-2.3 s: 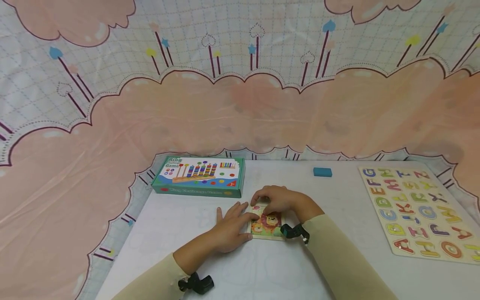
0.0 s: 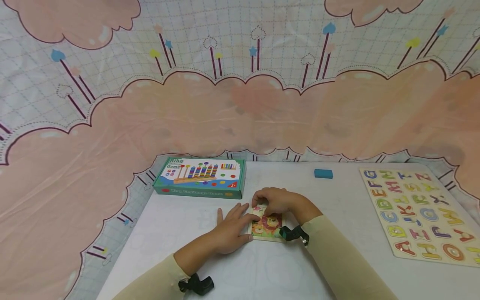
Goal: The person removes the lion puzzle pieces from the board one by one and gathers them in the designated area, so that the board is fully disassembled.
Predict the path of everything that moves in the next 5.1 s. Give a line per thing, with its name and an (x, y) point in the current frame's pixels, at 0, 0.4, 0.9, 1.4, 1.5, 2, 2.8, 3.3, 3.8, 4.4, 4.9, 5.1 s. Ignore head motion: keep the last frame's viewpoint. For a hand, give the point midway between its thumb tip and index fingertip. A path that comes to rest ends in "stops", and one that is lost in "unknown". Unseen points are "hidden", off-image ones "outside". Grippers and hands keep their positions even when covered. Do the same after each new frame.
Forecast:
puzzle corner piece with pink marking: (257, 209) (258, 210) (257, 209) (258, 209) (258, 208) (260, 205) (281, 205) (290, 209) (291, 211) stops
right hand: (253, 212) (253, 211) (252, 208) (252, 205) (252, 205) (255, 200) (275, 200) (283, 203) (284, 207) (283, 207) stops

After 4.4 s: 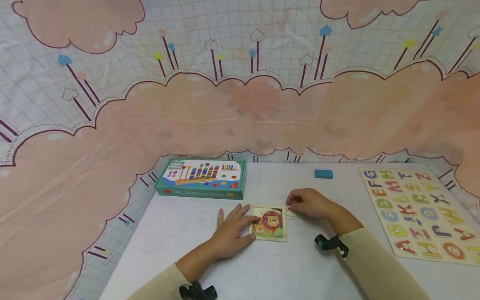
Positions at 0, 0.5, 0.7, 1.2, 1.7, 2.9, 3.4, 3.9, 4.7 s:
right hand: (284, 206) (282, 204) (282, 204) (281, 203) (271, 202) (259, 215) stops

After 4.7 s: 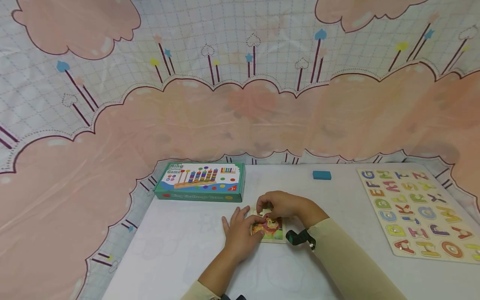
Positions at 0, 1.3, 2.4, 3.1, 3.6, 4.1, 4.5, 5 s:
puzzle edge piece with top of lion mane: (266, 212) (267, 209) (298, 212) (301, 212) (304, 213) stops
right hand: (258, 216) (260, 209) (289, 209) (293, 209) (293, 212) (293, 209) (292, 206) (282, 203)

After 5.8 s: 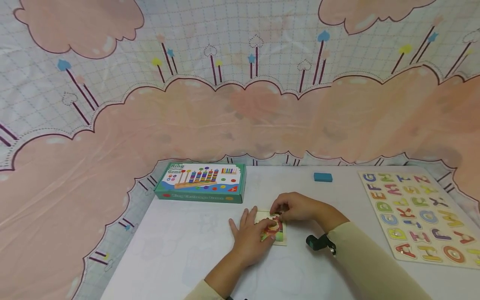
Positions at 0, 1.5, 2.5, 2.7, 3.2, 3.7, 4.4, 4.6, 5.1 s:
puzzle corner piece with mane and foliage: (277, 216) (277, 215) (277, 213) (281, 211) (293, 212) (308, 211) (318, 215) stops
right hand: (270, 216) (270, 220) (269, 211) (273, 209) (286, 209) (300, 207) (309, 213) stops

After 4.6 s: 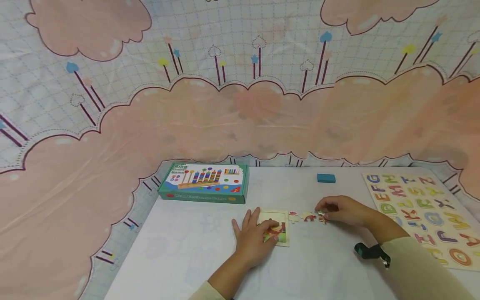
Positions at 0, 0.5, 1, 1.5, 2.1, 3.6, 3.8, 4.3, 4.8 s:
left hand: (272, 231) (272, 231) (272, 231) (262, 231) (255, 237) (254, 241) stops
right hand: (313, 215) (314, 213) (308, 209) (288, 212) (264, 216) (255, 225) stops

